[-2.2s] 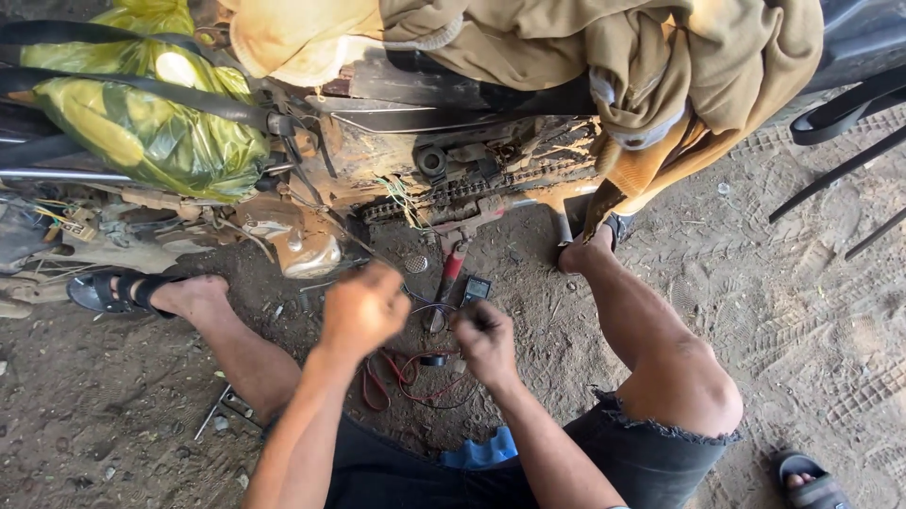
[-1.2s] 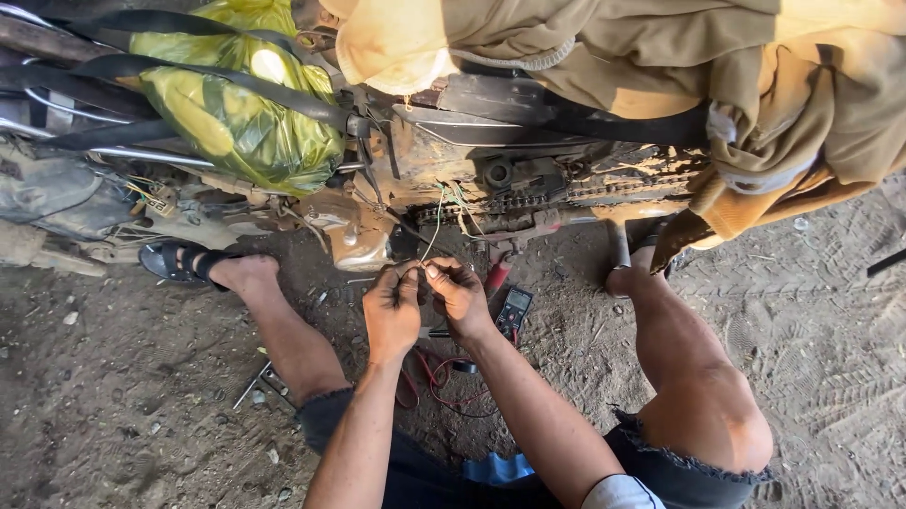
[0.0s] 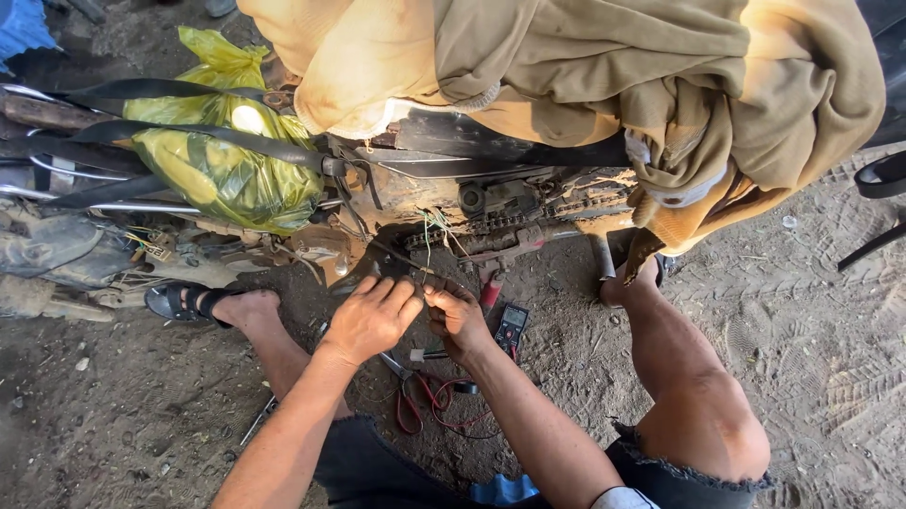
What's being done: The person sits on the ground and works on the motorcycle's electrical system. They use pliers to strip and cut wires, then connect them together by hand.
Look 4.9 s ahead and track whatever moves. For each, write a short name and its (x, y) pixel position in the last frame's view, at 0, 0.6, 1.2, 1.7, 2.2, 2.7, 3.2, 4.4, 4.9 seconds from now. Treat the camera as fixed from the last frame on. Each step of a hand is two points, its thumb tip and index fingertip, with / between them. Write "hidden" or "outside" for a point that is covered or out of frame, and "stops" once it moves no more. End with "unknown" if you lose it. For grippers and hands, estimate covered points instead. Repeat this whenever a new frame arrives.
left hand: (414, 298)/(408, 302) (428, 288)/(428, 296) (434, 301)/(428, 310) (429, 286)/(430, 289) (435, 284)/(438, 280) (424, 293)/(419, 292) (420, 297)/(419, 299) (413, 291)/(413, 284) (418, 296)/(418, 290)

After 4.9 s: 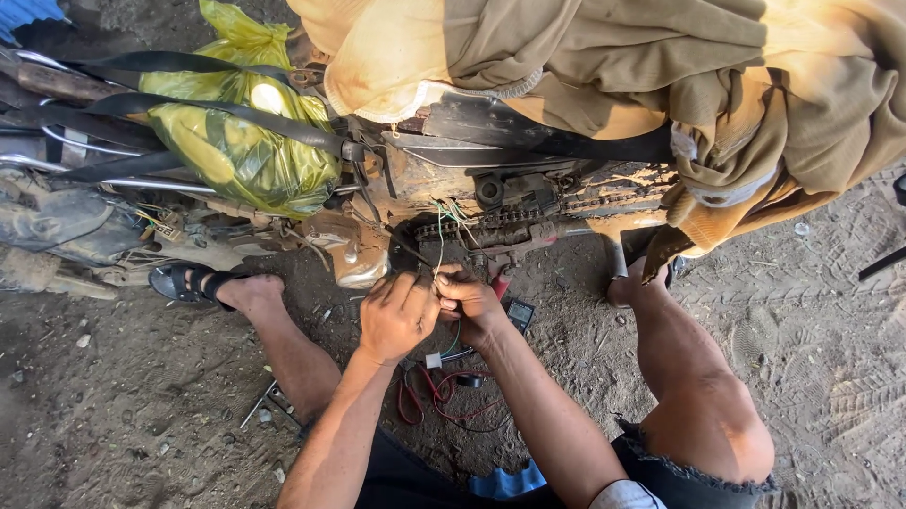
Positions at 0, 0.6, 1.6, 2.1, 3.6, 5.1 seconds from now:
bundle of colored wires with white connector: (437, 290) (437, 290) (438, 284) (439, 288) (436, 338) (445, 338)
left hand: (427, 290)/(427, 284) (427, 291)/(424, 286) (435, 288)/(431, 287) (427, 293)/(429, 285) (402, 271)/(405, 276) (413, 348)/(415, 335)
right hand: (438, 278)/(440, 272) (441, 281)/(440, 273) (443, 279)/(440, 272) (445, 281)/(440, 274) (454, 333)/(458, 320) (472, 353)/(475, 346)

